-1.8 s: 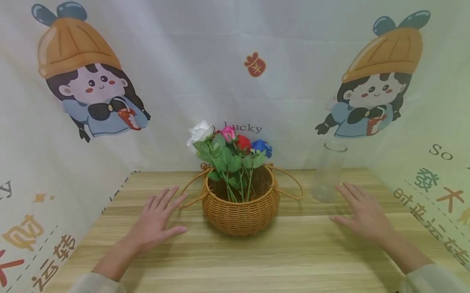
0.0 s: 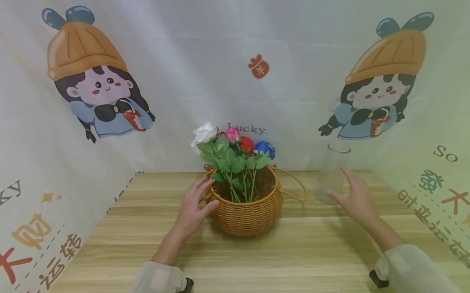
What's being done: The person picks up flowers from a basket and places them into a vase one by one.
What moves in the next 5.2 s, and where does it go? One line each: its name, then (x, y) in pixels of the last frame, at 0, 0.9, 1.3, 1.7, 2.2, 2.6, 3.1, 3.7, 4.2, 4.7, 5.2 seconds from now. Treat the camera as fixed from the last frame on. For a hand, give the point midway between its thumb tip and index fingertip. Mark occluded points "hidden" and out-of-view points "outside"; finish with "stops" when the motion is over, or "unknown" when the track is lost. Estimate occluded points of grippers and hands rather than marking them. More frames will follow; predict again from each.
clear glass vase: (333, 173) (333, 173) (333, 173) (332, 172) (332, 172) (331, 173) (330, 177) (325, 183) (323, 185) stops
right hand: (321, 176) (321, 173) (324, 169) (325, 164) (327, 161) (327, 163) (325, 166) (320, 170) (319, 173) stops

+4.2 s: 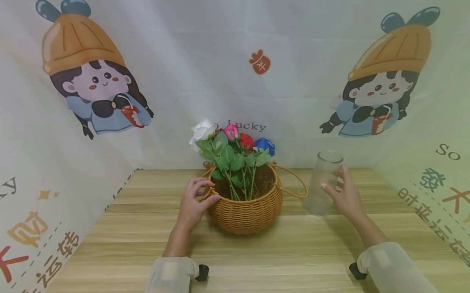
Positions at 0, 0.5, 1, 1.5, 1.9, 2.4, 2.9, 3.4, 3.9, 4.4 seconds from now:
right hand: (319, 171) (318, 171) (322, 173) (318, 170) (301, 166) (276, 161) (259, 151) (249, 150) (246, 153) (242, 160)

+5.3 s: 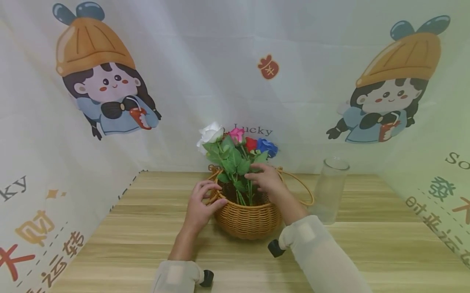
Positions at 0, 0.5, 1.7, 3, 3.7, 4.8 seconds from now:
blue rose: (266, 151) (260, 149) (255, 143) (307, 108) (349, 86) (365, 78)
right hand: (242, 168) (239, 173) (242, 170) (279, 144) (312, 126) (341, 120)

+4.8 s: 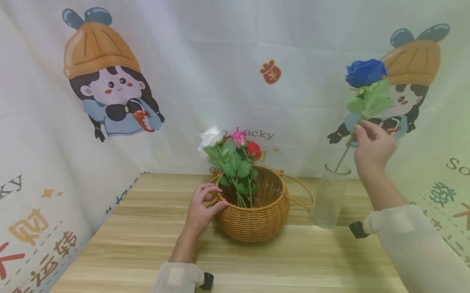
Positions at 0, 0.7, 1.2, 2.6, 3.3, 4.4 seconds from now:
blue rose: (366, 84) (343, 112) (319, 145) stops
right hand: (342, 125) (336, 144) (335, 150) (309, 142) (278, 149) (248, 161)

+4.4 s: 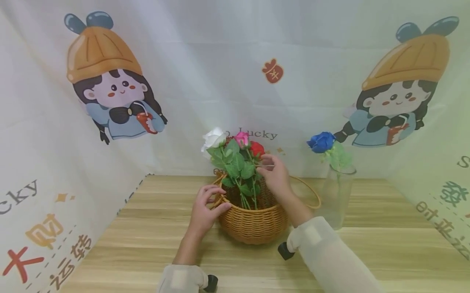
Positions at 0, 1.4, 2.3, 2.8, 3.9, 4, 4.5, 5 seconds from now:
pink rose: (243, 140) (247, 140) (256, 136) (261, 131) (277, 118) (280, 114) (307, 90) (343, 79)
right hand: (252, 161) (250, 174) (252, 167) (252, 166) (262, 158) (264, 155) (285, 138) (313, 127)

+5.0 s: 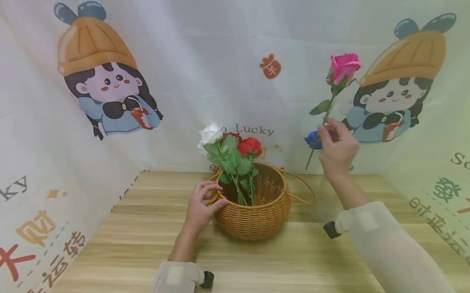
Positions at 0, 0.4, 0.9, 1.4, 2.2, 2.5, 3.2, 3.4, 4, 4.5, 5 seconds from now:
pink rose: (342, 76) (355, 66) (361, 70) (357, 88) (333, 133) stops
right hand: (310, 124) (326, 116) (333, 120) (330, 134) (330, 145) (325, 145) (305, 151) (297, 152) (267, 157) (250, 159) (229, 170)

